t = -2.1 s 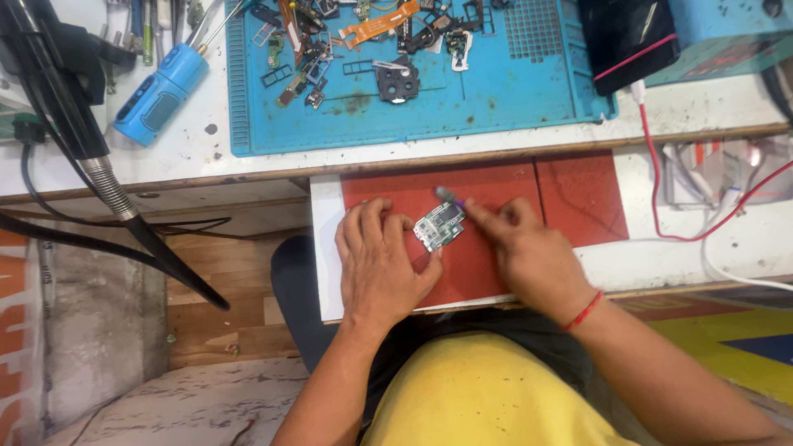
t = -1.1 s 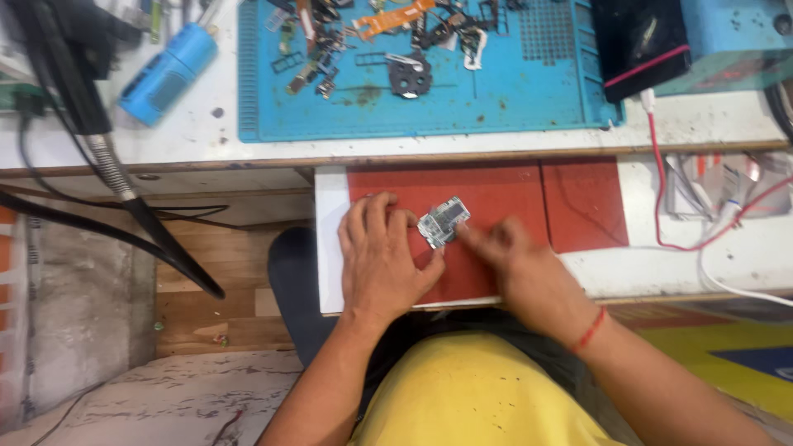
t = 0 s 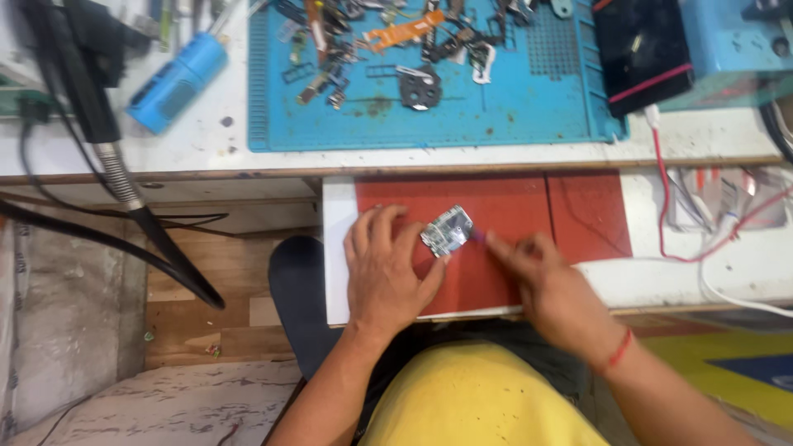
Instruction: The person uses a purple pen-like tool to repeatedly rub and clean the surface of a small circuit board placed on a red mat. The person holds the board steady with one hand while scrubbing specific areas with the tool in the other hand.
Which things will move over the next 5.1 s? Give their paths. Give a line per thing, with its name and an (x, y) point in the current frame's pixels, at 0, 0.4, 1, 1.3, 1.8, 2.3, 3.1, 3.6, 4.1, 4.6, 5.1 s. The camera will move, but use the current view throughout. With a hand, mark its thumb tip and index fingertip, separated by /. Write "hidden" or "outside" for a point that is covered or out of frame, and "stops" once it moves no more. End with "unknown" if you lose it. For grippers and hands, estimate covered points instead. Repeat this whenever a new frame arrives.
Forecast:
small green circuit board: (446, 233) (448, 232) (450, 229) (460, 224) (456, 227) (442, 233) (434, 229) (434, 232) (436, 232) stops
purple cleaning brush: (476, 235) (472, 213) (457, 250) (461, 222) (469, 222) (444, 251) (448, 238) (455, 218) (456, 232) (444, 242) (435, 251)
left hand: (443, 260)/(422, 229) (444, 262)/(421, 239) (445, 262)/(415, 214) (444, 259)/(419, 223) (454, 253)/(428, 221) (440, 259)/(411, 236) (434, 257)/(405, 232) (436, 257)/(406, 230) (434, 259)/(408, 232) (437, 260)/(408, 224) (435, 261)/(409, 221)
right hand: (526, 277)/(489, 233) (516, 252)/(484, 210) (514, 285)/(468, 243) (513, 261)/(472, 218) (518, 270)/(478, 224) (504, 289)/(454, 249) (502, 268)/(455, 236) (505, 257)/(468, 214) (513, 276)/(464, 227) (504, 272)/(451, 234) (499, 283)/(445, 245)

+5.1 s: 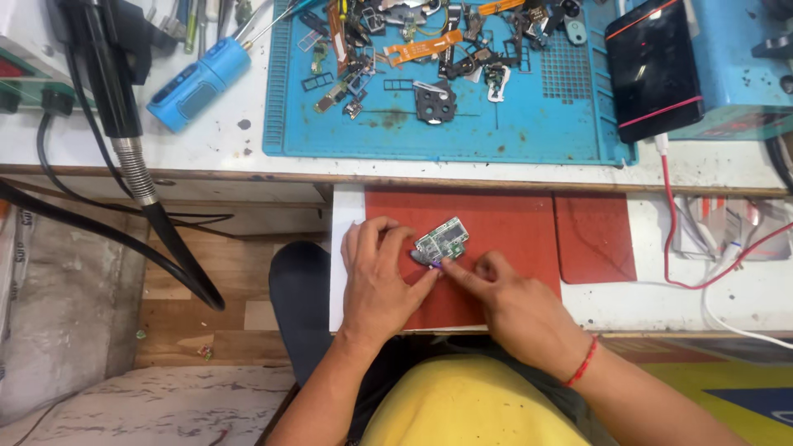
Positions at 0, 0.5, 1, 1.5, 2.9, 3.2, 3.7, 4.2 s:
purple cleaning brush: (435, 264) (457, 245) (464, 223) (454, 234) (456, 223) (450, 233) (439, 248) (436, 258)
right hand: (496, 299)/(445, 259) (510, 286)/(465, 239) (508, 264)/(475, 221) (500, 277)/(464, 232) (494, 258)/(467, 220) (499, 278)/(461, 237) (492, 289)/(451, 250) (497, 296)/(443, 255)

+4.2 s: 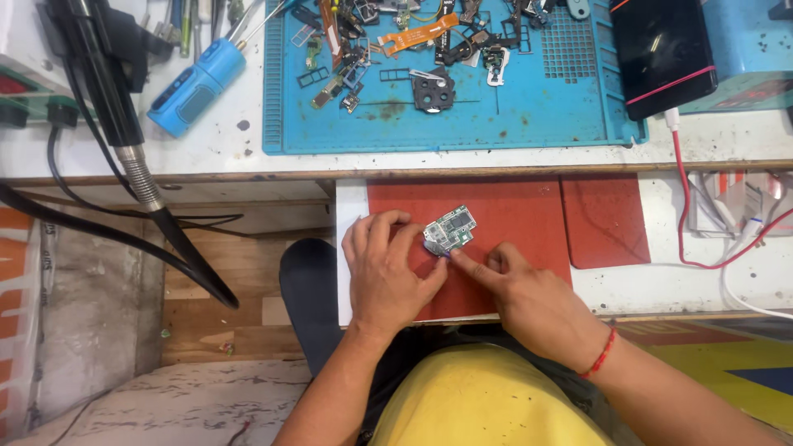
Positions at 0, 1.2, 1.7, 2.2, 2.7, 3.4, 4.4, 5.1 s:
small green circuit board: (450, 229) (463, 229) (463, 228) (463, 228) (465, 226) (467, 224) (450, 237) (450, 236)
purple cleaning brush: (446, 254) (480, 229) (465, 240) (461, 246) (473, 252) (470, 243) (454, 255) (451, 255)
left hand: (442, 263)/(422, 231) (463, 259)/(434, 228) (460, 257)/(431, 227) (456, 262)/(432, 224) (459, 260)/(433, 220) (457, 256)/(435, 225) (446, 266)/(425, 234) (444, 265)/(423, 240)
right hand: (509, 291)/(453, 251) (522, 275)/(487, 226) (519, 285)/(475, 236) (502, 281)/(469, 244) (527, 289)/(481, 246) (520, 279)/(477, 238) (511, 290)/(463, 253) (507, 285)/(456, 252)

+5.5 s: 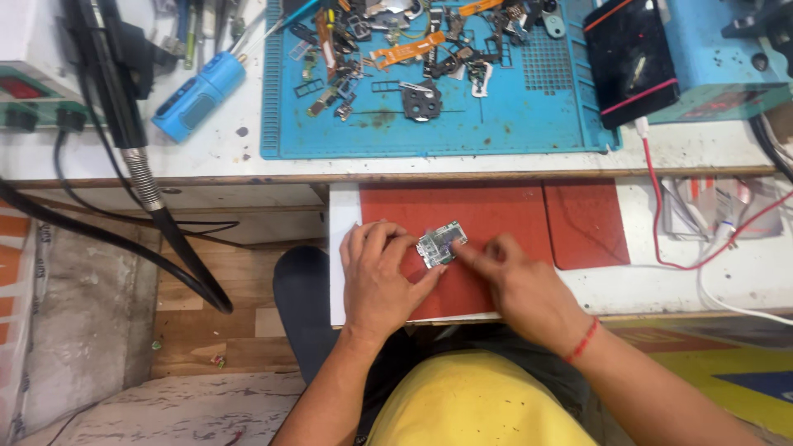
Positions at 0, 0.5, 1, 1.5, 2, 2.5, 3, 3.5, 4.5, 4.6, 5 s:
purple cleaning brush: (449, 245) (444, 265) (439, 260) (455, 262) (435, 254) (452, 254) (457, 238) (466, 229) (458, 237) (449, 261) (455, 244)
right hand: (495, 278)/(459, 244) (499, 297)/(449, 259) (492, 292)/(443, 256) (508, 295)/(459, 252) (495, 292)/(443, 247) (505, 292)/(459, 248) (508, 277)/(471, 235) (512, 267)/(479, 226) (506, 277)/(469, 239) (505, 290)/(455, 252) (505, 278)/(464, 244)

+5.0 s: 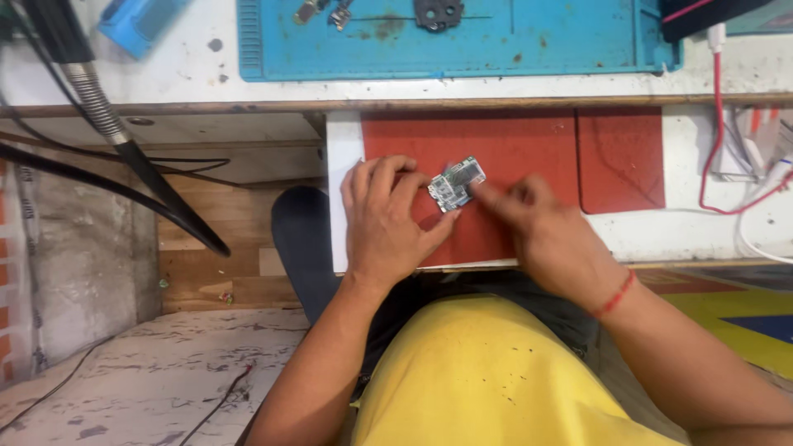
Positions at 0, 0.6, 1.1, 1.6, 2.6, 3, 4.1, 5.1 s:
small green circuit board: (456, 185) (452, 186) (453, 187) (429, 210) (448, 178) stops
purple cleaning brush: (466, 185) (456, 197) (451, 195) (465, 187) (455, 193) (465, 178) (464, 162) (457, 177)
left hand: (452, 217)/(426, 185) (448, 220)/(422, 188) (448, 218)/(423, 184) (445, 227)/(422, 195) (450, 205)/(427, 166) (445, 206)/(417, 171) (451, 209)/(419, 184) (450, 207)/(419, 174)
right hand: (520, 223)/(477, 185) (511, 228)/(465, 193) (508, 225)/(461, 192) (507, 227)/(475, 181) (503, 233)/(463, 194) (521, 232)/(475, 185) (511, 204)/(474, 161) (507, 219)/(466, 177)

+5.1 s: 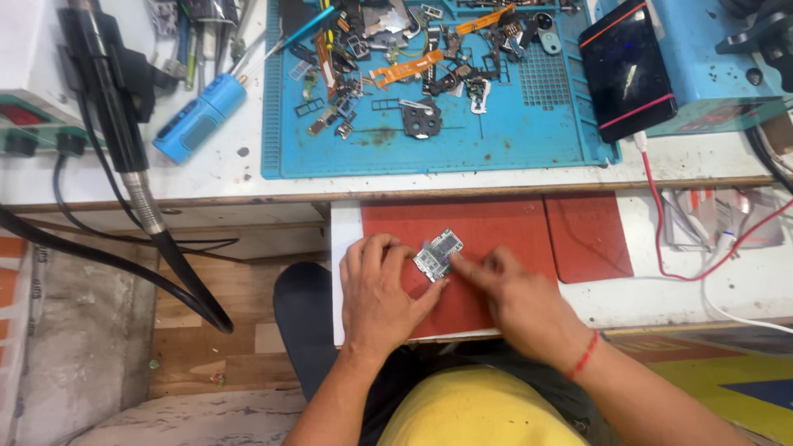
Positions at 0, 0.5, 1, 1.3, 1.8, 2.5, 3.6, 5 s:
purple cleaning brush: (445, 255) (440, 269) (448, 266) (459, 239) (430, 252) (449, 242) (439, 261) (462, 248)
right hand: (493, 292)/(453, 255) (487, 298)/(447, 261) (504, 301)/(452, 258) (507, 275)/(469, 236) (482, 290)/(442, 251) (502, 276)/(461, 240) (494, 296)/(452, 257) (512, 288)/(474, 247)

